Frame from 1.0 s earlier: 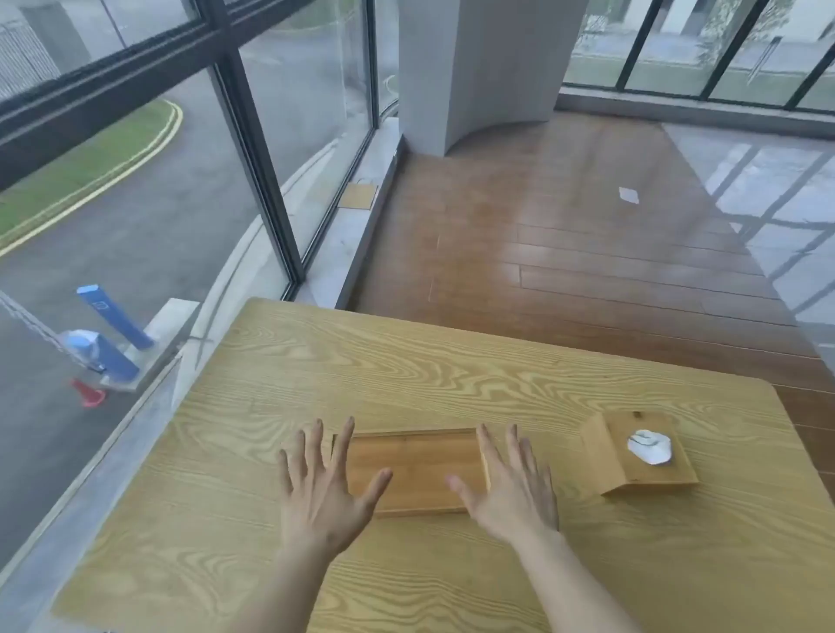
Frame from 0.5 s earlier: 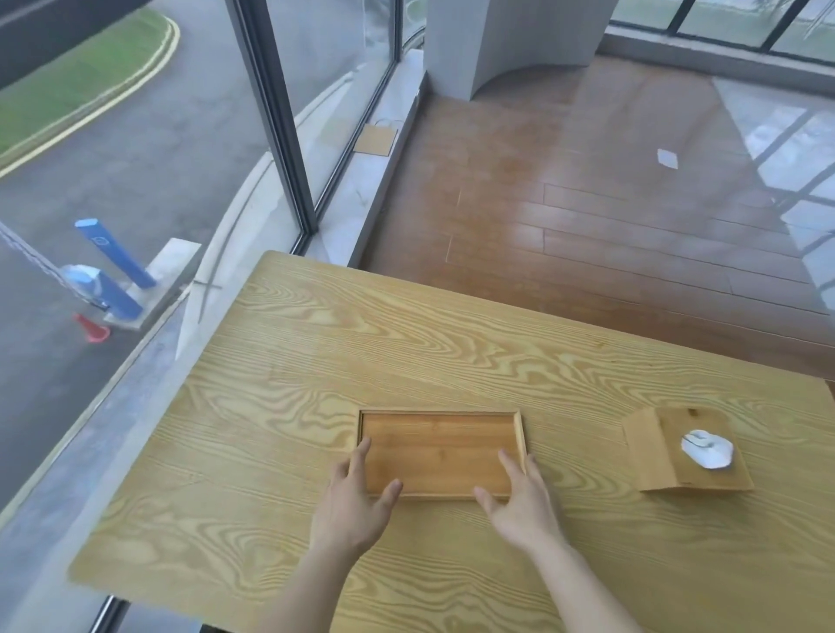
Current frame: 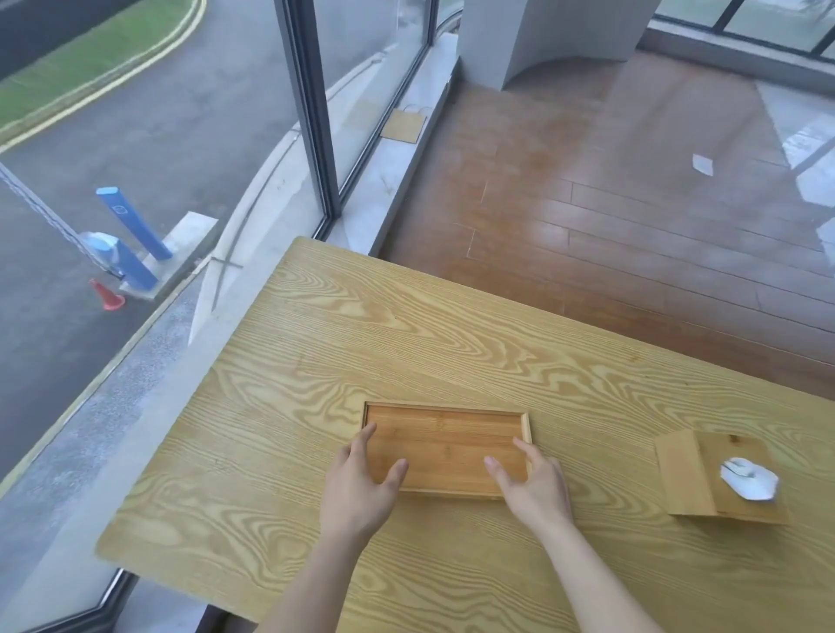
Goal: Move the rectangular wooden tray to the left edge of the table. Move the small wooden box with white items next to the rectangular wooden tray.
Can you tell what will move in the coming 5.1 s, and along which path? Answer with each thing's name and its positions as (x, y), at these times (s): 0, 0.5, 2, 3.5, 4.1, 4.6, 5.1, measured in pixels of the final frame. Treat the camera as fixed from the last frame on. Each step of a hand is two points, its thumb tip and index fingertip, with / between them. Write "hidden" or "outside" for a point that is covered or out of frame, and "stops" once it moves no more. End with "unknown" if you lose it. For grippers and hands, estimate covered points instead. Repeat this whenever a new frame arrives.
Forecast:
rectangular wooden tray: (445, 450) (299, 415) (241, 400) (261, 371) stops
small wooden tissue box: (728, 479) (728, 479) (728, 479) (728, 479) (728, 479) (705, 475) (698, 474)
left hand: (403, 460)/(370, 422) (242, 444)/(210, 428) (236, 454)/(141, 410) (533, 458)/(489, 353) (721, 496)/(668, 419) (751, 503)/(674, 440) (735, 503)/(689, 463)
right hand: (484, 461)/(512, 439) (339, 398)/(363, 380) (258, 416)/(266, 357) (554, 436)/(605, 384) (822, 478)/(831, 479) (774, 489)/(771, 481) (767, 491)/(755, 486)

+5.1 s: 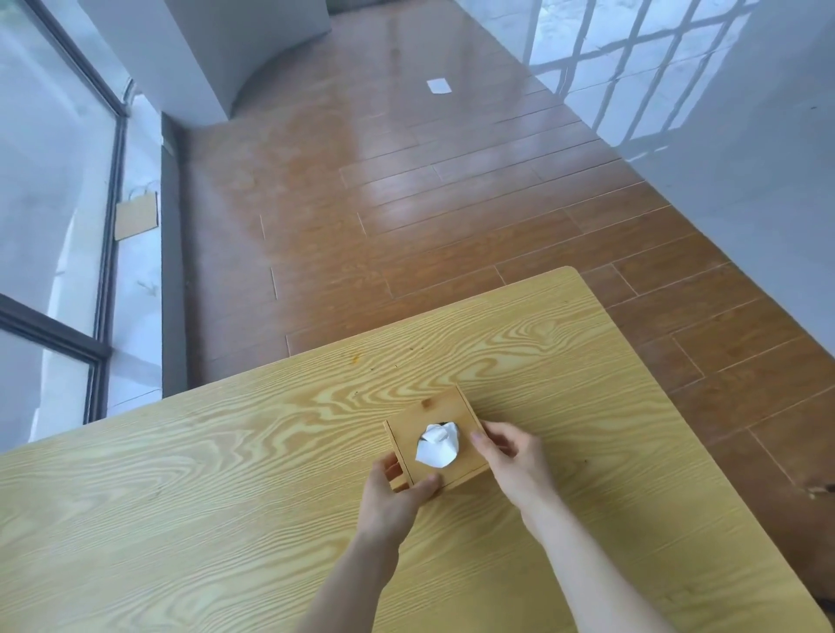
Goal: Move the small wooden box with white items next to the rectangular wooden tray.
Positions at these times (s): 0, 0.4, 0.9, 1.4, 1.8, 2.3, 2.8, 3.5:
small wooden tissue box: (437, 442) (361, 453) (145, 484) outside outside outside outside outside
left hand: (439, 475)/(405, 452) (354, 495)/(333, 463) (118, 529)/(108, 501) outside outside outside outside outside
right hand: (472, 433)/(475, 426) (397, 450)/(404, 448) (180, 483)/(197, 470) outside outside outside outside outside

